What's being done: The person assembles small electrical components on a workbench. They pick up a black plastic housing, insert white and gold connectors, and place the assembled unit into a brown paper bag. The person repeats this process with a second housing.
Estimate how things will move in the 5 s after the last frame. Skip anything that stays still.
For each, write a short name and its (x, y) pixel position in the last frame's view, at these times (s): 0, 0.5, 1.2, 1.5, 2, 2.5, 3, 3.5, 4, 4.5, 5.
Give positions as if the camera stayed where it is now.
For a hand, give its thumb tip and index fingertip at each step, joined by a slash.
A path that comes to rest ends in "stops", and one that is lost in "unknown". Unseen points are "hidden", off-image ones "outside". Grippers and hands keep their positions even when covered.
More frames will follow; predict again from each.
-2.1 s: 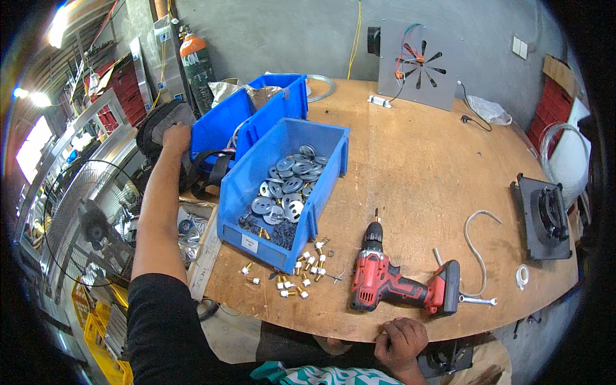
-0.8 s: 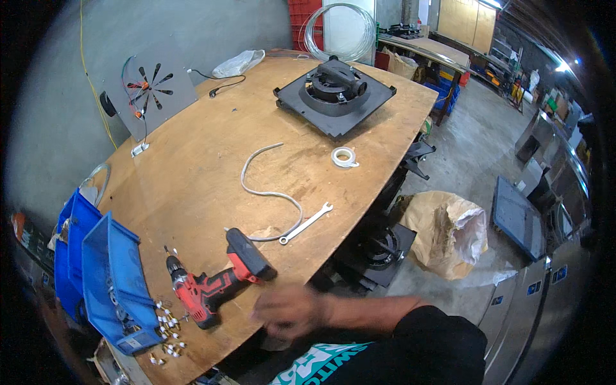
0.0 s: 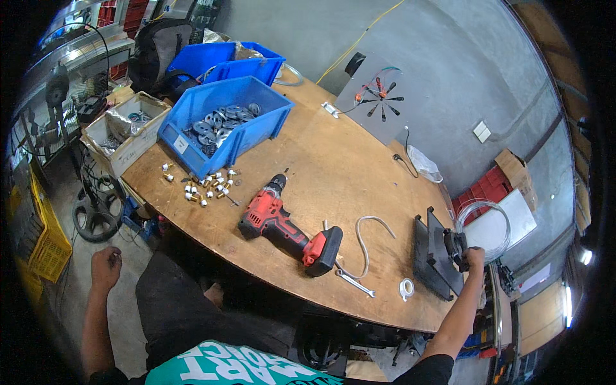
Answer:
black square burner housing: (443, 252) (417, 211) (335, 181) (335, 184) stops
white and gold connector: hidden hidden hidden hidden hidden (218, 176) (270, 208) (279, 209) (275, 211) (275, 207) (308, 181)
round perforated metal disc: hidden hidden hidden hidden hidden hidden hidden hidden (213, 118) (244, 138) (284, 166)
left hand: (116, 259)/(116, 254) (139, 262)/(138, 255) (178, 231)/(178, 220) (219, 183)/(226, 175) (222, 196)/(218, 186) (215, 199)/(212, 188) (259, 213)/(261, 202) (195, 128)/(202, 122) (221, 125)/(218, 117) (232, 184)/(233, 176) (305, 177)/(300, 171)
right hand: (465, 254)/(466, 251) (440, 210)/(444, 197) (352, 179)/(354, 176) (361, 207)/(372, 197) (355, 214)/(357, 211) (345, 212)/(347, 208) (265, 218)/(264, 202) (276, 218)/(276, 209) (273, 219)/(274, 206) (274, 216)/(276, 201) (307, 185)/(307, 174)

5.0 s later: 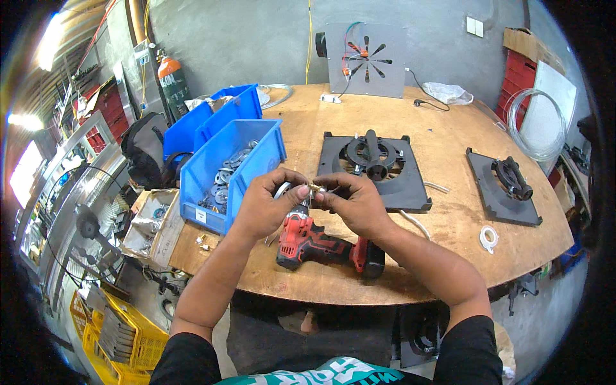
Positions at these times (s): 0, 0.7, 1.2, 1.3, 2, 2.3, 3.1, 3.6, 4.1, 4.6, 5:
white and gold connector: (318, 189) (331, 176) (409, 162) (415, 160) (384, 183) (381, 186) (415, 175) stops
round perforated metal disc: (283, 190) (301, 172) (375, 168) (384, 172) (376, 170) (375, 172) (412, 165) stops
left hand: (308, 189)/(303, 184) (325, 177)/(323, 173) (369, 179)/(373, 165) (377, 181)/(383, 165) (375, 178)/(383, 157) (370, 180)/(384, 157) (406, 171)/(414, 154) (409, 163)/(411, 155) stops
right hand: (317, 194)/(315, 182) (331, 184)/(333, 172) (404, 166)/(408, 159) (410, 165)/(415, 158) (383, 187)/(387, 179) (381, 191)/(385, 182) (416, 185)/(416, 176) (412, 179)/(416, 169) (413, 180)/(416, 173) (413, 169)/(421, 179) (412, 173)/(422, 177)

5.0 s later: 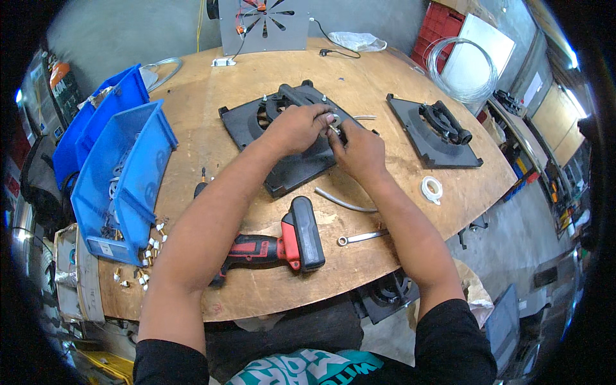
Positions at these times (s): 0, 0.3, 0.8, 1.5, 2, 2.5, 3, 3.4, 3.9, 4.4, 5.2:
right hand: (330, 131)/(342, 134) (332, 128)/(342, 133) (343, 124)/(347, 136) (342, 131)/(348, 132) (337, 129)/(343, 132) (337, 136)/(343, 131) (334, 132)/(344, 137) stops

